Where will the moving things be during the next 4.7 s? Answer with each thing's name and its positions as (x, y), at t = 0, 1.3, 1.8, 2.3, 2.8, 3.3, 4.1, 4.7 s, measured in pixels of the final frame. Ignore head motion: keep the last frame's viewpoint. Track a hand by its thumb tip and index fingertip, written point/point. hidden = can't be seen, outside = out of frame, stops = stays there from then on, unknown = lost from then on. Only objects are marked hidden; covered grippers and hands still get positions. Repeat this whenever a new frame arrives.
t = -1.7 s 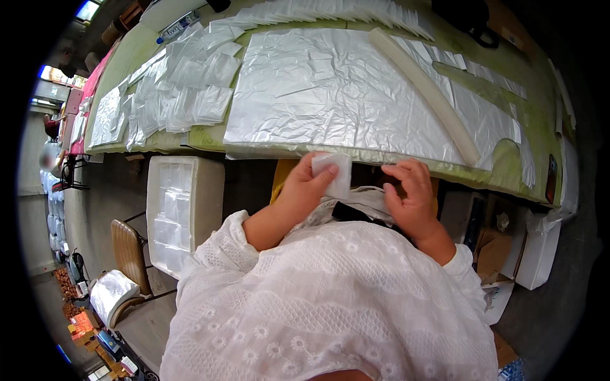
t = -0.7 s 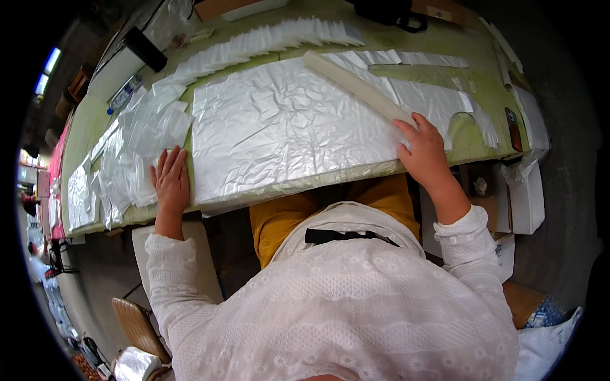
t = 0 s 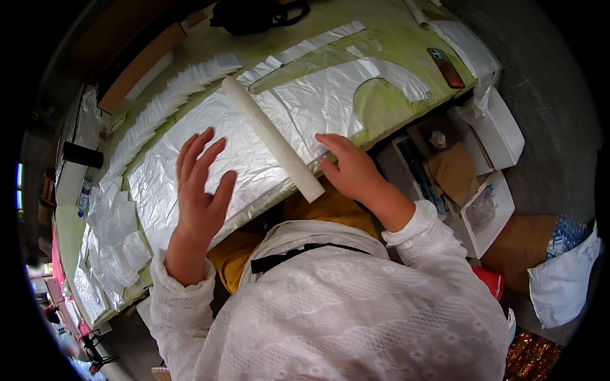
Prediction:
long white tube: (273, 139) (273, 139) (273, 139) (273, 139) (235, 162) (212, 178) (211, 177) (198, 183)
white plastic apron: (246, 155) (230, 153) (245, 152) (242, 155) (242, 149) (238, 157) (241, 157) (228, 156)
left hand: (229, 175)/(224, 144) (319, 84)/(308, 91) (196, 130)/(196, 130) (242, 160)/(232, 137) (245, 157)/(237, 131) (225, 198)/(226, 181) (229, 197)/(229, 185) (219, 190)/(220, 174)
right hand: (319, 165)/(313, 145) (333, 103)/(314, 82) (350, 81)/(359, 59) (353, 80)/(354, 65) (271, 196)/(264, 190) (233, 153)/(225, 131) (231, 135)/(229, 110) (228, 215)/(216, 211)

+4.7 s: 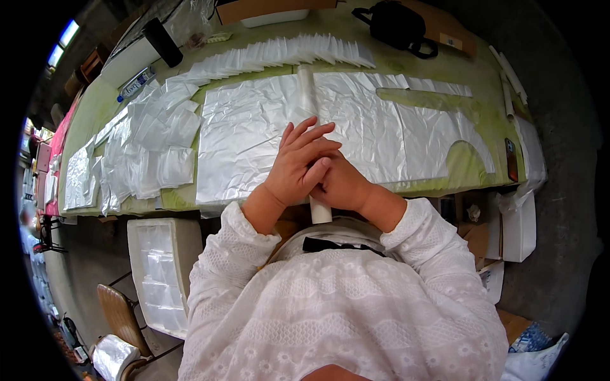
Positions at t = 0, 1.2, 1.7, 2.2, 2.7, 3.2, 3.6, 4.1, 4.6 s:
long white tube: (312, 141) (205, 140) (216, 148) (315, 149) (382, 199) (343, 128) (365, 123) stops
white plastic apron: (303, 131) (209, 127) (216, 134) (309, 130) (297, 126) (303, 151) (309, 157) (319, 177) (307, 141)
left hand: (321, 158)/(329, 145) (222, 159)/(205, 132) (223, 133)/(203, 109) (319, 119)/(287, 95) (296, 101)/(300, 97) (306, 167)/(310, 163) (315, 212)/(319, 208) (297, 200)/(309, 175) (302, 170)/(290, 143)
right hand: (309, 185)/(299, 175) (344, 218)/(340, 215) (345, 219)/(340, 209) (335, 219)/(333, 187) (430, 259)/(420, 232) (389, 166)/(391, 143) (356, 183)/(347, 153) (331, 185)/(323, 176) (323, 154)/(328, 147)

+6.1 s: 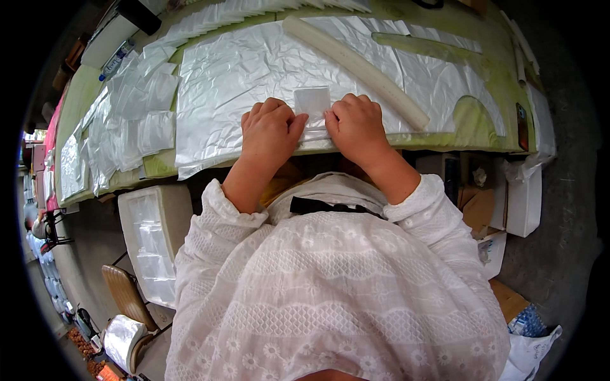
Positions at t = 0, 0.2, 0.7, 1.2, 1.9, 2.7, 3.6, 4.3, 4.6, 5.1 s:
long white tube: (359, 70) (359, 70) (359, 70) (359, 70) (359, 70) (370, 88) (362, 91) stops
white plastic apron: (313, 107) (313, 107) (314, 112) (203, 146) (156, 131) stops
white plastic apron: (315, 78) (315, 78) (315, 78) (315, 78) (315, 78) (315, 78) (360, 91) (355, 90) (362, 88) (355, 88)
left hand: (301, 119)/(291, 116) (318, 127)/(311, 100) (304, 175)/(296, 154) (206, 148)/(173, 126) (175, 125)/(176, 109) (192, 105)/(187, 83) (424, 117)/(418, 111) (424, 107)/(416, 107) stops
right hand: (327, 115)/(336, 119) (330, 114)/(335, 111) (324, 111)/(323, 94) (328, 173)/(321, 156) (339, 166)/(330, 156) (382, 148)/(389, 118) (417, 171)/(415, 161) (440, 155)/(443, 145) (432, 136)/(436, 123) (435, 115)/(447, 103)

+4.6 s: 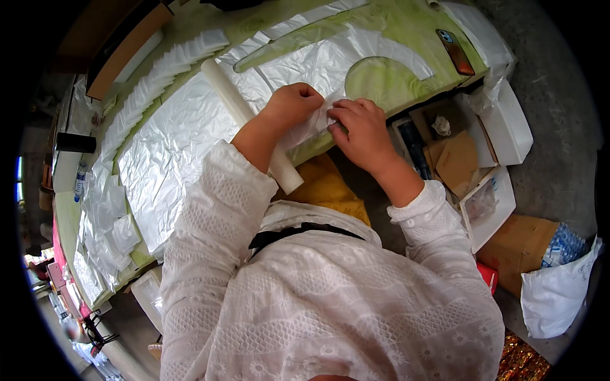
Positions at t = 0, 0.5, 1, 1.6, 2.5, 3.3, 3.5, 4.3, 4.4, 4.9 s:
long white tube: (250, 124) (250, 124) (250, 124) (250, 124) (250, 124) (212, 152) (206, 154) (209, 154) (210, 154) (194, 162)
white plastic apron: (227, 136) (229, 136) (229, 132) (256, 112) (243, 124) (240, 133) (239, 131) (242, 128) (243, 127) (228, 126)
left hand: (320, 100)/(316, 102) (319, 100)/(316, 102) (308, 92)/(306, 97) (225, 72)/(222, 71) (241, 149)/(229, 123) (224, 169)/(223, 147) (215, 176)/(213, 155) (214, 173)/(212, 152) (212, 171)/(209, 151) (191, 175)/(200, 169)
right hand: (338, 126)/(333, 112) (334, 102)/(342, 82) (329, 83)/(320, 65) (348, 55)/(355, 31) (323, 77)/(320, 62) (228, 135)/(214, 116) (222, 98)/(222, 75) (251, 88)/(256, 62) (235, 109)/(231, 80) (208, 209)/(201, 206)

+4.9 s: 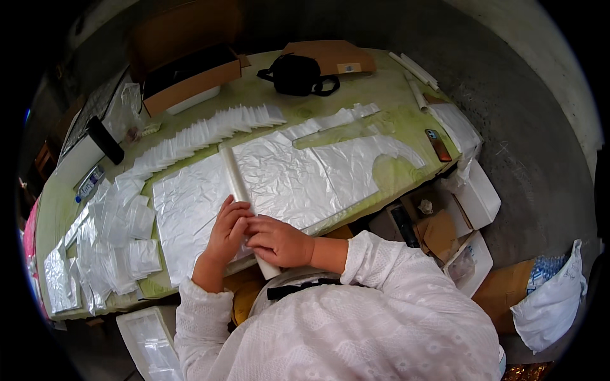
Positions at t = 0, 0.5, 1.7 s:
long white tube: (247, 211) (207, 227) (248, 214)
white plastic apron: (250, 195) (203, 217) (240, 203)
left hand: (243, 220)/(250, 218) (205, 238)/(203, 228) (253, 200)/(220, 184)
right hand: (257, 253)/(252, 249) (259, 281)/(252, 281) (275, 262)/(269, 242)

